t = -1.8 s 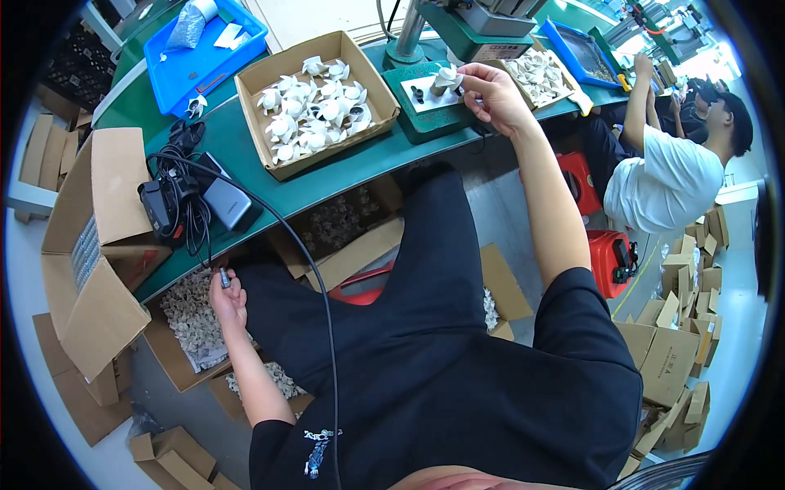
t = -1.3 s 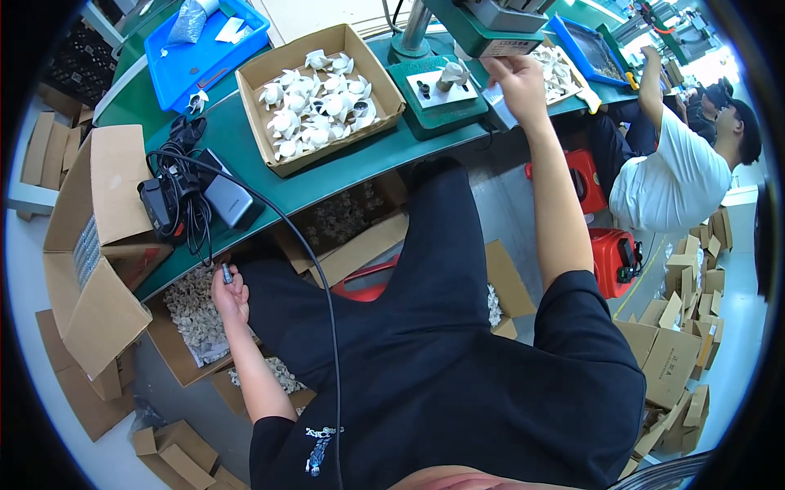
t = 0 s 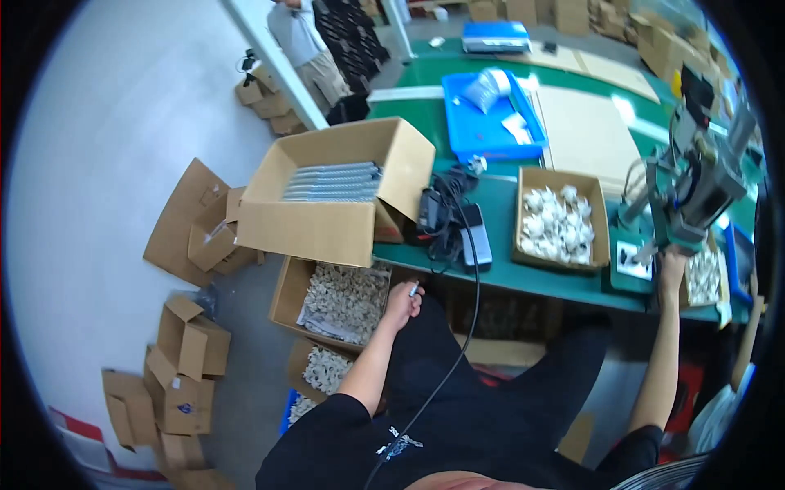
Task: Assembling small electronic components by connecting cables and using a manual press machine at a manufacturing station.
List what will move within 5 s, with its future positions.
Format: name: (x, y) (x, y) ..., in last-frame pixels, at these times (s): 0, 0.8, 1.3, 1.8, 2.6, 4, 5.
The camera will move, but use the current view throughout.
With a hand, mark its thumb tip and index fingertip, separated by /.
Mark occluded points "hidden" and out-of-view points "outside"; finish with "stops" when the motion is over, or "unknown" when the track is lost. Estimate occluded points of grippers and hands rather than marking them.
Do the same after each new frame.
metal ring sleeve: hidden hidden hidden (528, 340) (632, 250) (632, 250) hidden
left hand: (413, 282)/(419, 288) (405, 280)/(411, 284) (474, 325)/(480, 328) (516, 335)/(528, 335) (406, 278)/(413, 284) (410, 282)/(417, 286) (409, 273)/(406, 272)
right hand: (667, 246)/(664, 245) (591, 235)/(608, 213) (514, 338)/(516, 329) (522, 346)/(523, 337) (641, 251)/(646, 240) (641, 259)/(643, 249) (632, 253)/(636, 236)

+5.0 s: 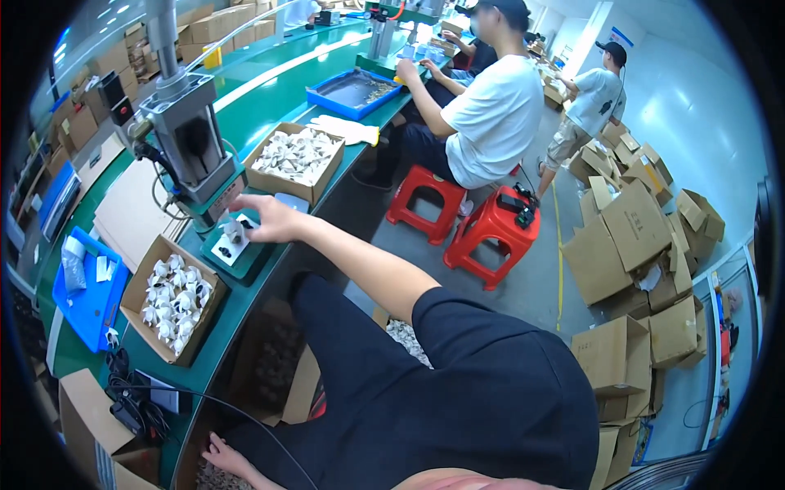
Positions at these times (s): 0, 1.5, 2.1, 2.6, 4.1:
left hand: (205, 436)/(206, 437) (243, 401)/(244, 389) (212, 446)/(213, 446) stops
right hand: (241, 230)/(231, 216) (234, 244)/(233, 229) (234, 235)/(237, 225) (280, 181)/(284, 172) (242, 219)/(235, 209)

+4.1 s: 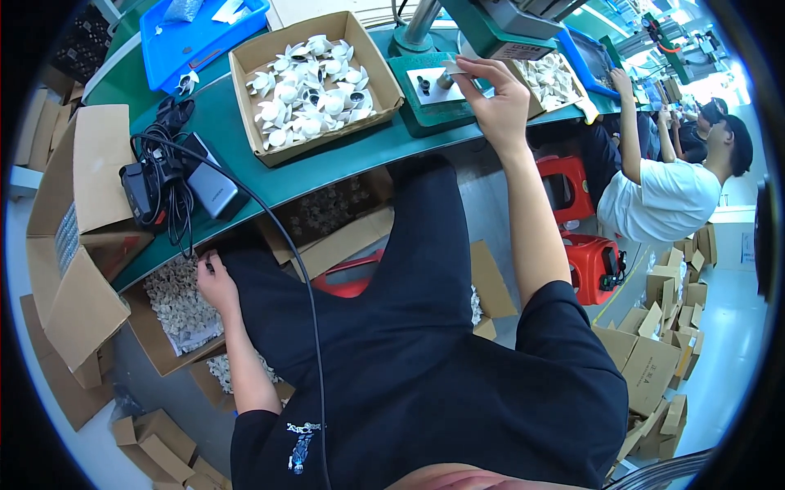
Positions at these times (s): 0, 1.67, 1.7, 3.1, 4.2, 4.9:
metal ring sleeve: hidden hidden hidden hidden (377, 267) (442, 75)
left hand: (212, 253)/(213, 252) (215, 247)/(212, 246) (215, 245)/(212, 244) (216, 243)/(212, 237) (369, 270)/(372, 233) (268, 249)/(266, 234)
right hand: (460, 77)/(463, 63) (458, 82)/(453, 65) (458, 82)/(453, 64) (436, 87)/(447, 66) (387, 276)/(376, 263) (441, 76)/(447, 71)

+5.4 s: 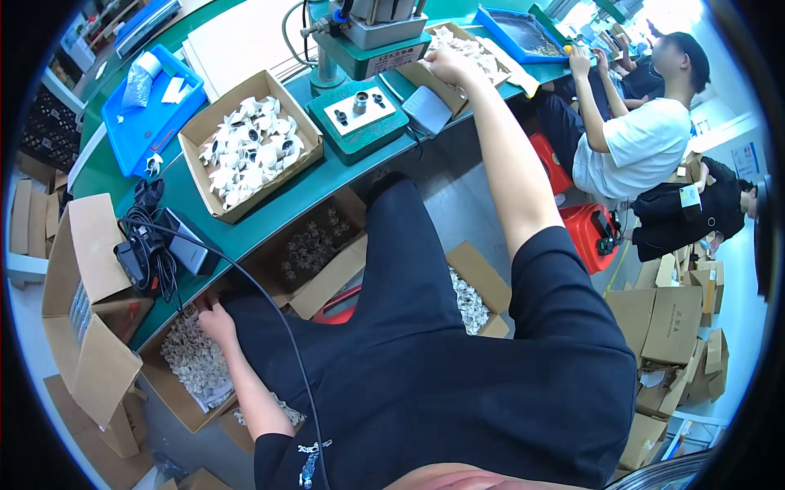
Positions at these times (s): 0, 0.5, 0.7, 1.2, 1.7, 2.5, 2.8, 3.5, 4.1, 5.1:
white plastic impeller: hidden (438, 51) (395, 79) (364, 93) (363, 97) (362, 96) (362, 104) hidden hidden hidden
metal ring sleeve: hidden hidden hidden hidden hidden hidden hidden (335, 281) (374, 95) (357, 105)
left hand: (209, 293)/(204, 291) (206, 302)/(204, 299) (207, 297)/(207, 295) (208, 300)/(208, 296) (208, 296)/(208, 293) (211, 295)/(212, 296) (218, 301)/(215, 298) (330, 282)/(335, 238) (270, 436)/(527, 260) (301, 312)/(284, 290)
right hand: (423, 71)/(425, 67) (436, 62)/(436, 44) (405, 88)/(402, 69) (377, 101)/(370, 85) (372, 99)/(359, 89) (380, 85)/(373, 71) (354, 122)/(359, 93) (343, 290)/(327, 277) (364, 97)/(371, 83) (432, 86)/(427, 82)

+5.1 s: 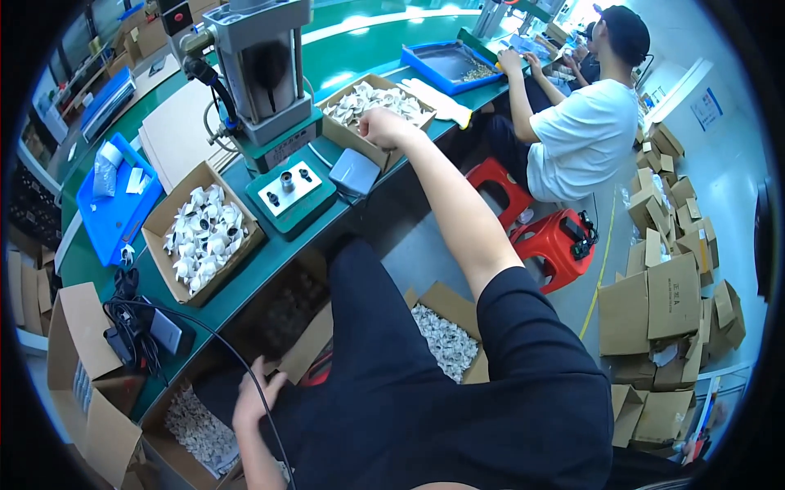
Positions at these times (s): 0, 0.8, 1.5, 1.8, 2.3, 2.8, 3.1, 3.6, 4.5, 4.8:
white plastic impeller: hidden (365, 102) (327, 133) (307, 151) (307, 164) (306, 165) (315, 162) (303, 167) hidden hidden
left hand: (281, 375)/(264, 356) (208, 370)/(198, 369) (210, 368)/(199, 368) (210, 371)/(199, 369) (212, 370)/(201, 368) (214, 363)/(200, 367) (214, 367)/(204, 369) (212, 372)/(206, 370) (120, 457)/(111, 419) (67, 321)/(69, 325)
right hand: (368, 139)/(364, 137) (370, 116)/(376, 106) (335, 128)/(340, 116) (305, 164)/(308, 152) (306, 173)/(294, 159) (311, 178)/(293, 167) (341, 142)/(341, 127) (310, 167)/(303, 148) (310, 261)/(302, 260) (362, 268)/(354, 252)

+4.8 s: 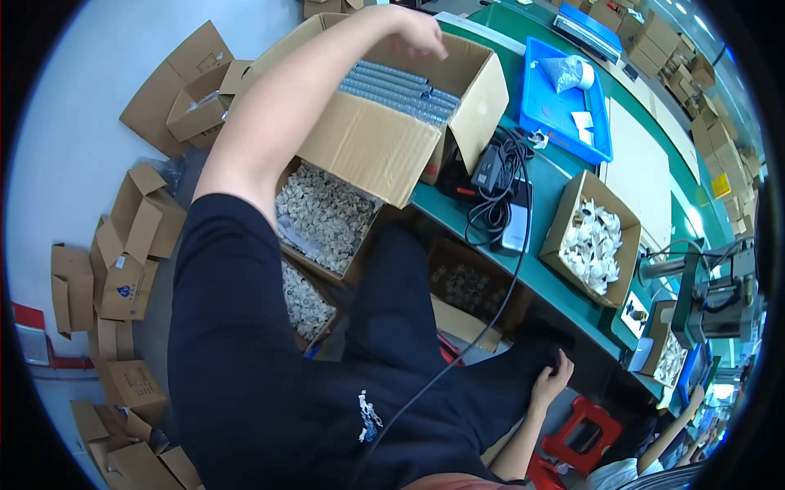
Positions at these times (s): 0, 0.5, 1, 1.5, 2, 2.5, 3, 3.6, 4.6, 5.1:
long stack of metal rings: hidden hidden hidden hidden hidden hidden hidden (443, 96) (584, 233) (525, 237)
left hand: (444, 55)/(431, 54) (468, 95)/(457, 95) (414, 118)/(427, 98) (406, 109)/(421, 96) (418, 92)/(432, 92) (470, 113)/(486, 102) (458, 124)/(455, 115) (450, 101)/(449, 93) (598, 181)/(595, 219) (527, 184)/(533, 224)
right hand: (549, 366)/(561, 356) (552, 358)/(573, 353) (558, 344)/(571, 343) (562, 346)/(572, 345) (564, 350)/(568, 350) (561, 344)/(570, 343) (573, 345)/(578, 343) (569, 340)/(580, 339) unknown

